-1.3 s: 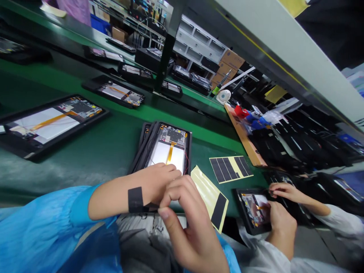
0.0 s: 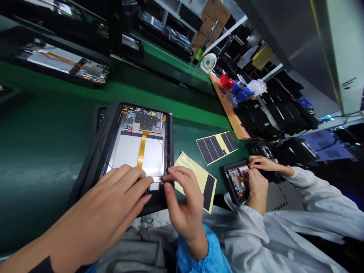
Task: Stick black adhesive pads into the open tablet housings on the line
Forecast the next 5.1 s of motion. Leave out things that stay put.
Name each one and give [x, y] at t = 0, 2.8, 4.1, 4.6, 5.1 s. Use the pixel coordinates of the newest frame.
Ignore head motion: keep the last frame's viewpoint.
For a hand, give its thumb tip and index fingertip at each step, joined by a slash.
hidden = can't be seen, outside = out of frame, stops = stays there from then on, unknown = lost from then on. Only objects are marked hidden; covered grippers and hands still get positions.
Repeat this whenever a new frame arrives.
black adhesive strip: [23, 267] [23, 267] [106, 240] [108, 258] outside
left hand: [146, 192]/[152, 190] [161, 177]/[157, 190] unknown
right hand: [170, 186]/[166, 172] [173, 203]/[170, 179] unknown

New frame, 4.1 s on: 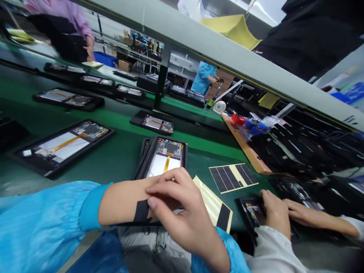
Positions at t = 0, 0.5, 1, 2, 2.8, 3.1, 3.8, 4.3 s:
black adhesive strip: [144, 210] [143, 225] [173, 252] [187, 168] [184, 172] [182, 173] [181, 171] [182, 177]
right hand: [151, 196]/[142, 194] [151, 217]/[147, 223] [191, 240]/[182, 249] [182, 188]/[191, 169] [180, 190]/[184, 172] [180, 191]/[184, 173] [181, 187]/[183, 167] [181, 191]/[184, 176]

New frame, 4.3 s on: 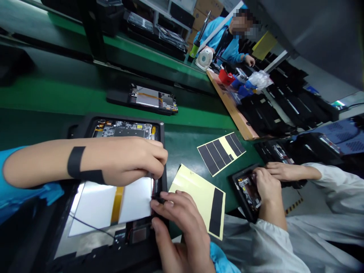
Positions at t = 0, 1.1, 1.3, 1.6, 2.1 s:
black adhesive strip: [159, 197] [153, 180] [153, 179] [154, 177] hidden
left hand: [153, 166]/[151, 184] [149, 155]/[150, 171] [148, 154]/[151, 170] [149, 152]/[153, 170] [149, 150]/[149, 166]
right hand: [160, 220]/[161, 205] [155, 175]/[155, 176] [156, 174]/[156, 174] [157, 172]/[155, 171] [144, 204]/[147, 176]

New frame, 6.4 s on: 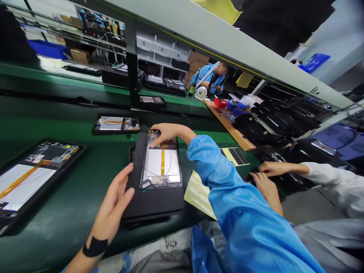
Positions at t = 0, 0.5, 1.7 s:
left hand: [129, 188]/[131, 169] [153, 181]/[152, 185] [161, 185]/[171, 184]
right hand: [153, 147]/[152, 135] [168, 176]/[166, 173] [182, 178]/[182, 173]

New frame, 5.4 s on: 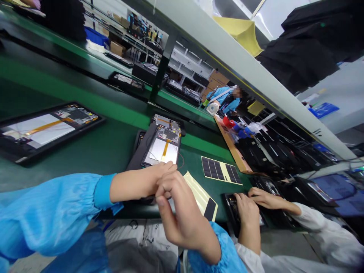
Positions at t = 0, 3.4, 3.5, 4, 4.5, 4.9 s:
right hand: [162, 199]/[159, 206] [174, 167]/[175, 170] [175, 167]/[176, 170] [187, 163]/[177, 167] [190, 167]/[178, 168] [181, 172]/[173, 169]

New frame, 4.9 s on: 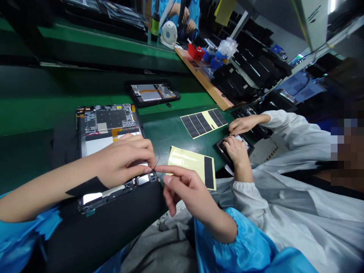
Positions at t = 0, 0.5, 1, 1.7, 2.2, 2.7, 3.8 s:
left hand: [153, 164]/[150, 171] [152, 165]/[149, 173] [154, 162]/[153, 166] [135, 176]/[151, 175] [137, 166]/[153, 172] [157, 159]/[152, 162] [159, 151]/[153, 154]
right hand: [160, 177]/[149, 169] [151, 159]/[156, 160] [146, 158]/[154, 144] [161, 172]/[152, 170] [161, 180]/[151, 174] [158, 182]/[149, 171] [152, 178]/[148, 167]

